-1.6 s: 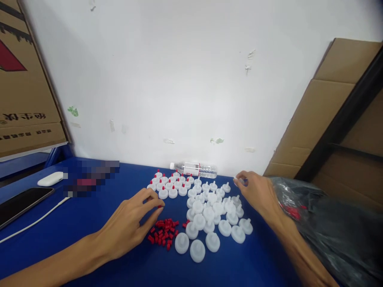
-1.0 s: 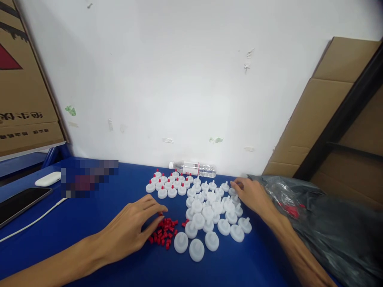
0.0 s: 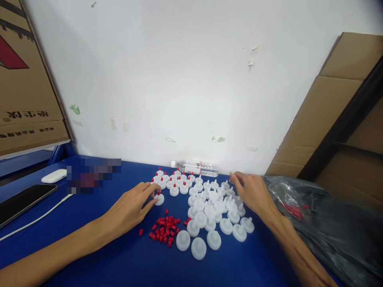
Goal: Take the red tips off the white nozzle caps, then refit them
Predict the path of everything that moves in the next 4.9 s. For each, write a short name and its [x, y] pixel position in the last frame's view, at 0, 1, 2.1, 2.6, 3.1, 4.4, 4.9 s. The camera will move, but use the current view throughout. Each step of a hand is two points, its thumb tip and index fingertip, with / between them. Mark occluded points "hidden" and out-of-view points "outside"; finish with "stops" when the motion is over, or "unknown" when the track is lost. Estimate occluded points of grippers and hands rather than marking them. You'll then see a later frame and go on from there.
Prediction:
white nozzle cap: [159, 199] [161, 246] [173, 233] [232, 173] [227, 188] hidden hidden
white nozzle cap: [153, 186] [153, 186] [153, 186] [153, 186] [153, 186] [153, 186] [156, 195]
small red tip: [159, 192] hidden [165, 236] hidden hidden hidden hidden
small red tip: [153, 180] [153, 180] [153, 180] [153, 180] [153, 180] hidden [153, 191]
left hand: [157, 197]/[160, 194] [159, 229]/[154, 244] [159, 227]/[156, 243] [161, 206]/[161, 216] [163, 216]/[174, 216] [159, 202]/[171, 190] [156, 192]/[163, 188]
right hand: [232, 175]/[232, 182] [154, 253]/[163, 243] [162, 240]/[167, 225] [229, 173]/[227, 171] [229, 182]/[229, 185] [225, 178]/[226, 183] [220, 179]/[218, 185]

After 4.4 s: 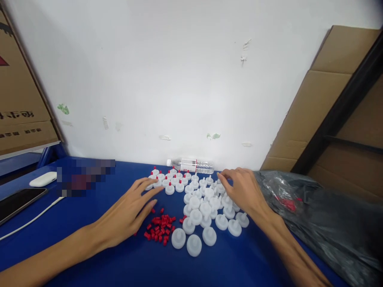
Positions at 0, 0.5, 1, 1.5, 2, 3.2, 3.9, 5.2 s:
white nozzle cap: [148, 186] [150, 194] [161, 224] [165, 226] [220, 176] [201, 193] [201, 196] hidden
small red tip: hidden [148, 190] [150, 225] hidden hidden hidden hidden hidden
left hand: [153, 202]/[165, 189] [151, 191]/[158, 187] [155, 226]/[154, 222] [149, 215]/[145, 233] [158, 203]/[159, 207] [160, 211]/[163, 212] [160, 213]/[165, 213] [152, 198]/[163, 182]
right hand: [220, 174]/[221, 180] [214, 176]/[213, 182] [153, 254]/[156, 211] [162, 229]/[165, 216] [217, 174]/[216, 173] [203, 187]/[204, 192] [201, 190]/[202, 194] [202, 186]/[203, 193]

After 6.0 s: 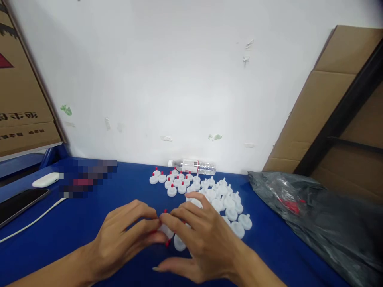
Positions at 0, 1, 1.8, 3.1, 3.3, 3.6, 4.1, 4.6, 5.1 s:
white nozzle cap: [167, 230] [230, 174] [223, 193] hidden hidden hidden hidden hidden hidden
white nozzle cap: [154, 179] [154, 179] [154, 179] [156, 188] [164, 207] [164, 234] [226, 170] [224, 187] [221, 189]
small red tip: [153, 174] [153, 174] [153, 174] [150, 188] [152, 208] [156, 235] hidden hidden hidden
left hand: [159, 231]/[159, 227] [160, 201]/[159, 207] [159, 202]/[160, 208] [153, 189]/[150, 191] [155, 209]/[155, 211] [153, 224]/[148, 240] [153, 196]/[146, 207] [157, 200]/[161, 203] [160, 201]/[160, 206]
right hand: [155, 267]/[161, 219] [226, 172]/[227, 172] [221, 189]/[224, 192] [208, 186]/[204, 184] [170, 230]/[169, 200] [156, 242]/[158, 228] [222, 172]/[221, 167] [222, 179]/[225, 182] [220, 180]/[225, 187]

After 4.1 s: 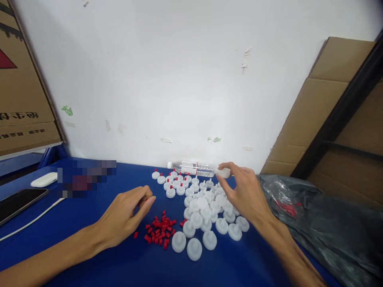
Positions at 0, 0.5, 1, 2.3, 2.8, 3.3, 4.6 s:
white nozzle cap: [224, 172] [222, 189] [219, 191] hidden hidden hidden hidden
white nozzle cap: [156, 175] [156, 175] [156, 175] [149, 189] [166, 235] [219, 177] [241, 189]
small red tip: [156, 170] [156, 170] [156, 170] [144, 186] [156, 227] hidden hidden
left hand: [152, 197]/[145, 208] [156, 201]/[160, 204] [159, 203]/[159, 208] [153, 182]/[149, 184] [158, 231]/[153, 235] [145, 189]/[134, 208] [156, 200]/[160, 195]
right hand: [221, 175]/[219, 170] [220, 181]/[223, 184] [219, 182]/[223, 189] [215, 180]/[215, 185] [154, 243]/[158, 226] [215, 179]/[211, 174] [242, 183]/[243, 186]

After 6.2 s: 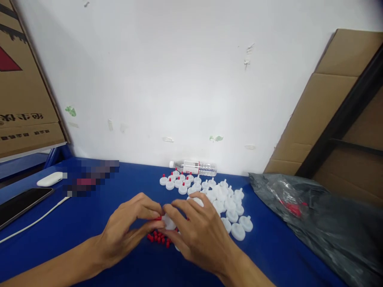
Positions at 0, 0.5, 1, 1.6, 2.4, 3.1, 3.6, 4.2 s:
white nozzle cap: [169, 222] [207, 188] [244, 177] [235, 188] hidden hidden hidden hidden
white nozzle cap: [163, 181] [163, 181] [163, 181] [163, 181] [154, 184] [172, 204] [173, 220] [219, 174]
small red tip: [163, 175] [163, 175] [163, 175] [163, 175] [153, 179] [164, 204] [163, 213] hidden
left hand: [161, 220]/[156, 219] [151, 195]/[145, 213] [159, 197]/[160, 203] [157, 192]/[163, 184] [154, 184]/[150, 188] [161, 205]/[165, 205] [166, 215]/[167, 216] [152, 197]/[143, 215]
right hand: [164, 227]/[164, 207] [205, 189]/[199, 182] [239, 175]/[239, 175] [235, 181]/[235, 183] [240, 175]/[238, 175] [178, 218]/[175, 192] [173, 224]/[167, 216] [218, 182]/[211, 171]

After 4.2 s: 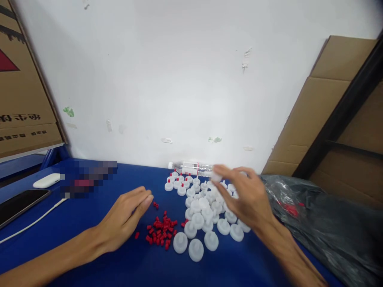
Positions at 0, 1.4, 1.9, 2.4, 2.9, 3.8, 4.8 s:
white nozzle cap: [217, 175] [242, 194] hidden hidden hidden hidden hidden
white nozzle cap: [169, 187] [169, 187] [169, 187] [164, 193] [169, 228] [242, 190] [241, 198]
small red tip: [169, 181] [169, 181] [169, 181] [161, 189] [161, 220] hidden [155, 200]
left hand: [151, 198]/[141, 217] [158, 195]/[162, 190] [163, 192]/[170, 178] [161, 191]/[161, 192] [160, 220]/[160, 226] [158, 195]/[160, 196] [152, 188]/[157, 189]
right hand: [216, 183]/[210, 172] [245, 186]/[251, 199] [244, 177]/[246, 184] [224, 173]/[224, 175] [163, 233]/[161, 222] [241, 183]/[243, 187] [243, 197]/[241, 198]

